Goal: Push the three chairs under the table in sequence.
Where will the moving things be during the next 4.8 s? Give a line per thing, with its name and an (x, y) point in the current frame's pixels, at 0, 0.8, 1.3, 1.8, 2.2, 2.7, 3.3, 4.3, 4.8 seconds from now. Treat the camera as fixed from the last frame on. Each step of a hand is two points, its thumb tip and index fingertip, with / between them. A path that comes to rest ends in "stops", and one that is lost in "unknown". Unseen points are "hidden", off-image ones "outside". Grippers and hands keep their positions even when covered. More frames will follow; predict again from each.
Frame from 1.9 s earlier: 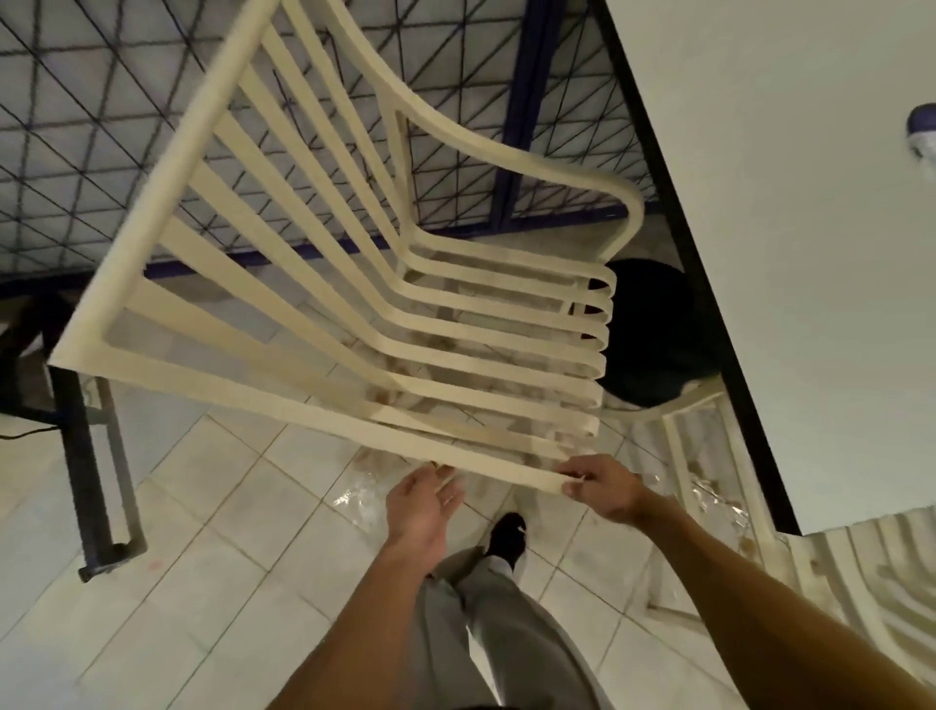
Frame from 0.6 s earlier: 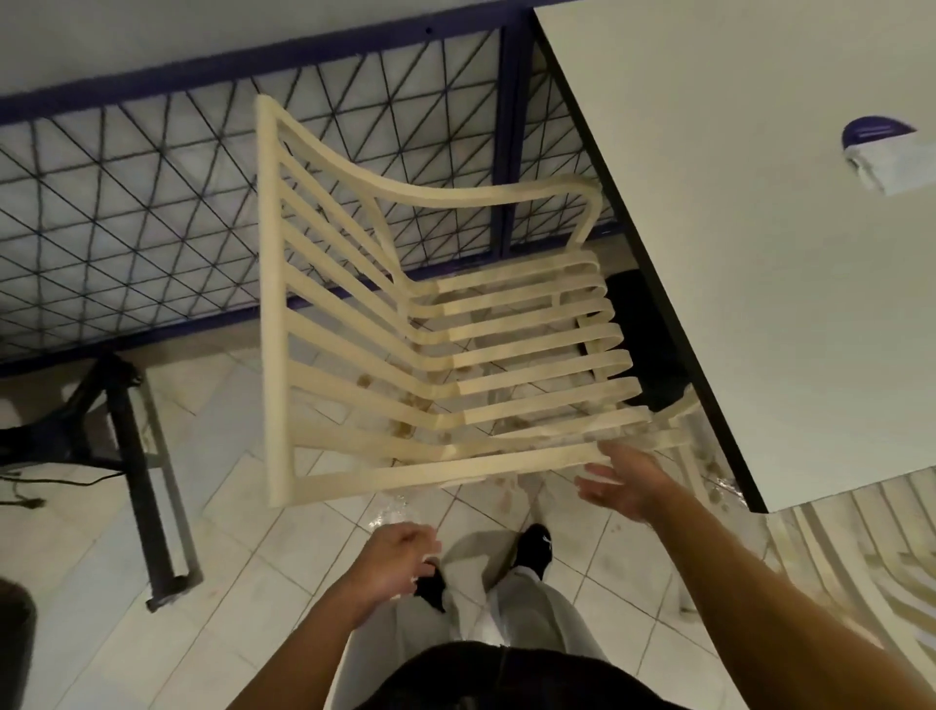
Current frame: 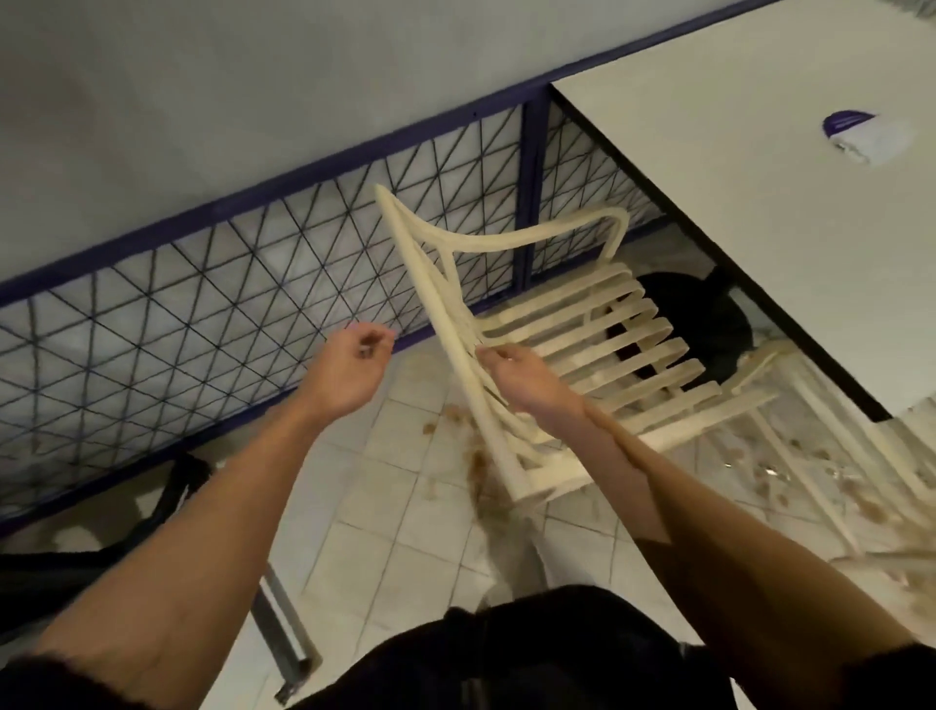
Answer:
cream slatted armchair: (541, 359) (524, 344) (540, 359) (527, 341) (534, 329) (544, 332) (558, 342) stops
left hand: (390, 340)/(400, 338) (457, 293)/(433, 316) (431, 284)/(447, 298) (398, 246)/(431, 273) (417, 231)/(427, 246) (426, 236)/(418, 238) (441, 236)/(430, 241) (604, 325)/(592, 330) (849, 574)/(861, 535)
right hand: (479, 342)/(483, 351) (446, 338)/(473, 366) (444, 346)/(480, 410) (423, 319)/(467, 381) (432, 291)/(462, 352) (435, 283)/(474, 353) (455, 289)/(497, 358) (625, 390)/(624, 397) (896, 665)/(902, 655)

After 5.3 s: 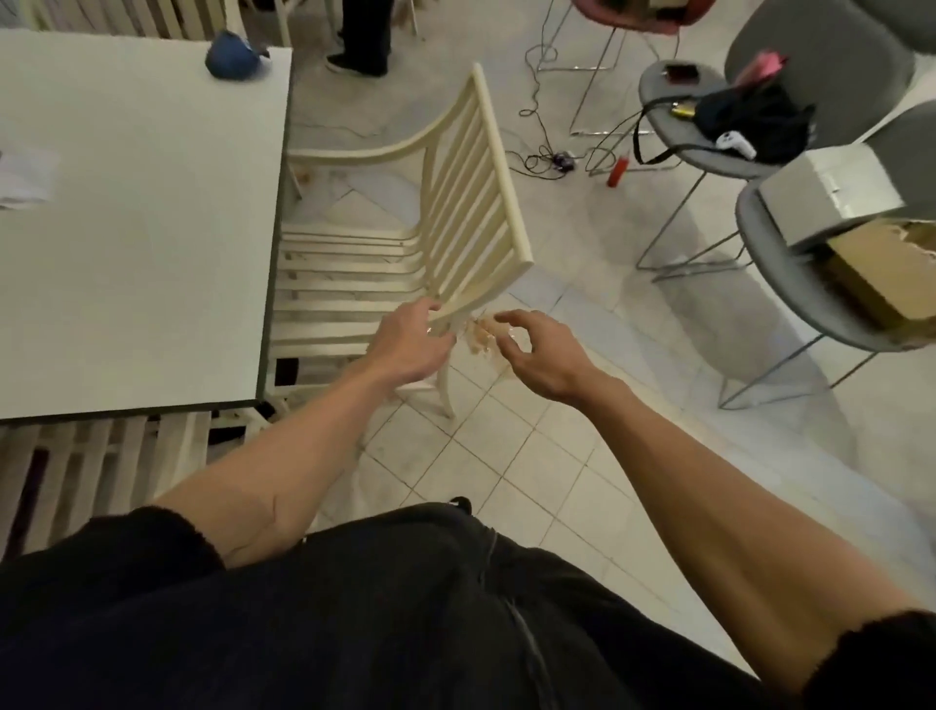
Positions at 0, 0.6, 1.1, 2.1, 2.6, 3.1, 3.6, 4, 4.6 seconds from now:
cream slatted armchair: (402, 263) (402, 263) (399, 243) (427, 260) (422, 282) (416, 290) (418, 313) stops
left hand: (455, 331)/(443, 301) (503, 195)/(486, 198) (494, 170)/(488, 204) (549, 151)/(560, 206) (566, 164)/(554, 222) (551, 158)/(548, 216) (482, 113)/(482, 121) (414, 17)/(410, 19) (322, 31)/(318, 32)
right hand: (500, 332)/(497, 316) (539, 198)/(523, 184) (513, 127)/(494, 127) (511, 126)/(518, 134) (511, 136)/(516, 139) (517, 138)/(516, 149) (493, 106)/(491, 124) (422, 3)/(418, 16) outside/(313, 0)

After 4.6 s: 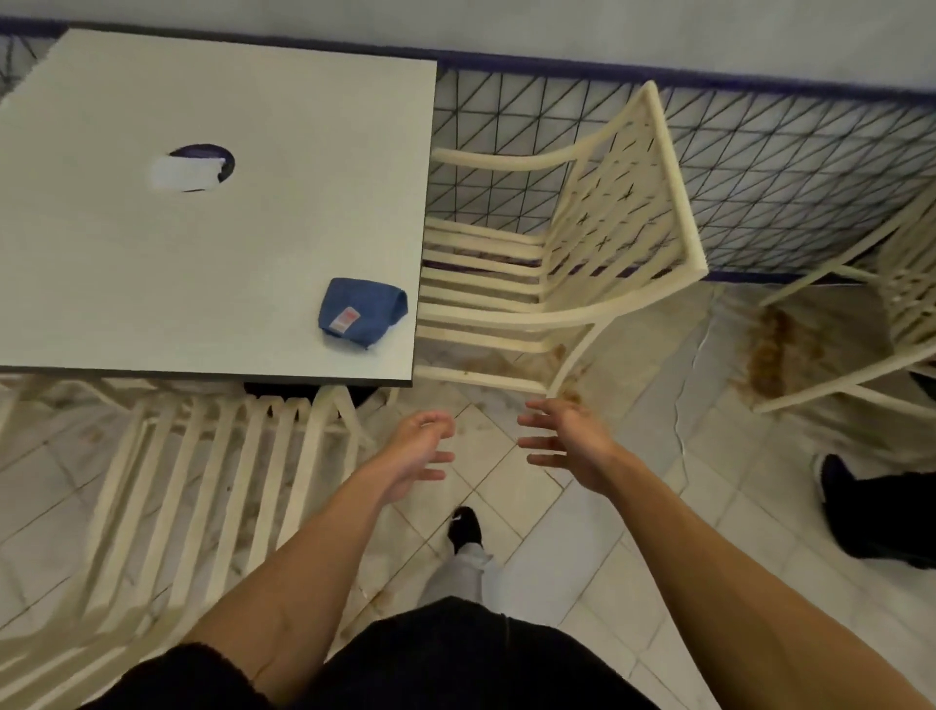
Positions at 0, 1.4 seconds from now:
left hand: (449, 422)/(454, 417) (473, 334)/(474, 340)
right hand: (539, 402)/(523, 406) (566, 334)/(563, 344)

